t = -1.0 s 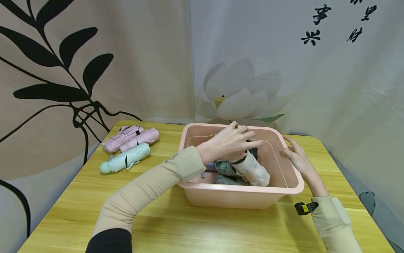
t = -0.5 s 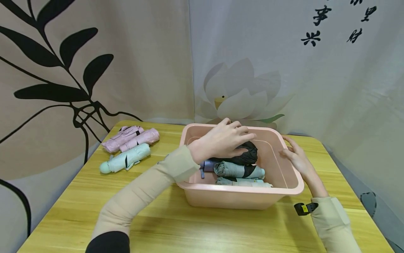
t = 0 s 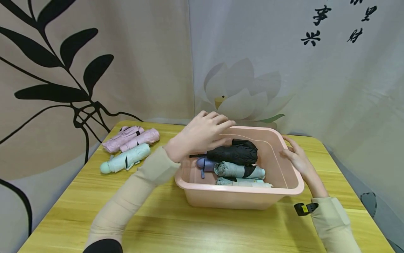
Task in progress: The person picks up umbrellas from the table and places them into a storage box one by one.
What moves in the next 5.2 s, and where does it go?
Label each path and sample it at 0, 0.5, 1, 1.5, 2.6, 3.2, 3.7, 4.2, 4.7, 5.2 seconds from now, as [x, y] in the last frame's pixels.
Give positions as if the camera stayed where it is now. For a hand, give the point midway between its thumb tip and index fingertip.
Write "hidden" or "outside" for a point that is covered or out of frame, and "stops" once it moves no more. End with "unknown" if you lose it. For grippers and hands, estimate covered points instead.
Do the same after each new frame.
mint green folded umbrella: [127, 159] [127, 159] [127, 159] [127, 159] [128, 159] [128, 161] [129, 161] [131, 160] [133, 154] [135, 148]
left hand: [228, 133] [192, 128] [164, 137] [146, 143] [138, 151] [139, 154] [139, 155] [140, 155] [142, 151] [144, 147]

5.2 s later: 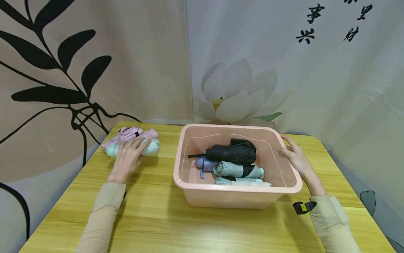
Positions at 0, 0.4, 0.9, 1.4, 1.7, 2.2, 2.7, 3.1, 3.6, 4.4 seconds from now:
mint green folded umbrella: [133, 148] [134, 143] [136, 136] [143, 128] [151, 123] [162, 122] [172, 121] [183, 119] [196, 117] [218, 120]
left hand: [143, 147] [144, 142] [149, 137] [157, 130] [162, 123] [174, 123] [184, 122] [197, 121] [208, 119] [230, 123]

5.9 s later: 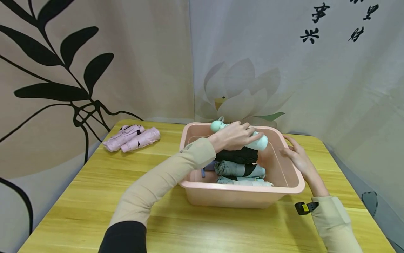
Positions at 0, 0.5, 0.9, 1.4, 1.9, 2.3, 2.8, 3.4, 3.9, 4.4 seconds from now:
mint green folded umbrella: [239, 135] [240, 137] [239, 138] [237, 142] [233, 142] stops
left hand: [250, 137] [250, 140] [249, 144] [250, 144] [244, 134] [222, 121] [186, 110] [160, 123] [150, 133] [149, 137]

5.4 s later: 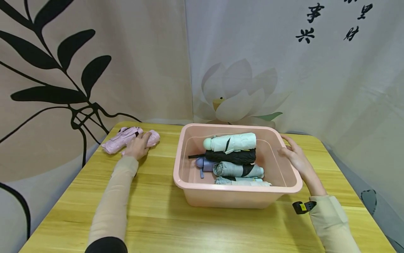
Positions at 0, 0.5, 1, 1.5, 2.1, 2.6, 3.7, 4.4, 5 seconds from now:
pink folded umbrella: [140, 143] [140, 143] [142, 143] [143, 144] [144, 141] [145, 137] [145, 127] [150, 120] [162, 116]
left hand: [147, 140] [146, 140] [147, 141] [148, 141] [149, 138] [151, 134] [152, 126] [157, 120] [168, 115]

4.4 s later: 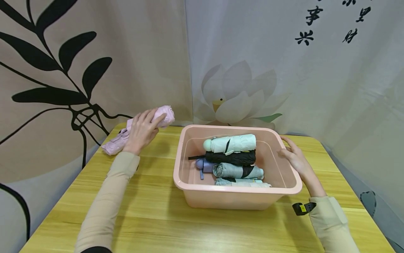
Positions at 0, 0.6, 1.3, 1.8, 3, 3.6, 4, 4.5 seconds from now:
pink folded umbrella: [151, 119] [162, 116] [175, 116] [182, 118] [209, 126] [228, 128] [239, 130] [246, 136]
left hand: [157, 121] [168, 116] [184, 119] [191, 120] [218, 127] [236, 129] [247, 135] [253, 140]

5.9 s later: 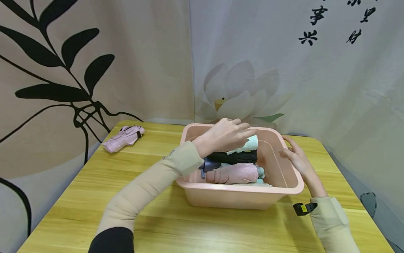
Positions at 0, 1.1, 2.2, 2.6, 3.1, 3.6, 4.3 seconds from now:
pink folded umbrella with black strap: [124, 138] [124, 138] [124, 138] [124, 138] [125, 139] [129, 141] [138, 140]
left hand: [247, 135] [183, 112] [135, 129] [124, 136] [123, 138] [128, 140] [138, 138]

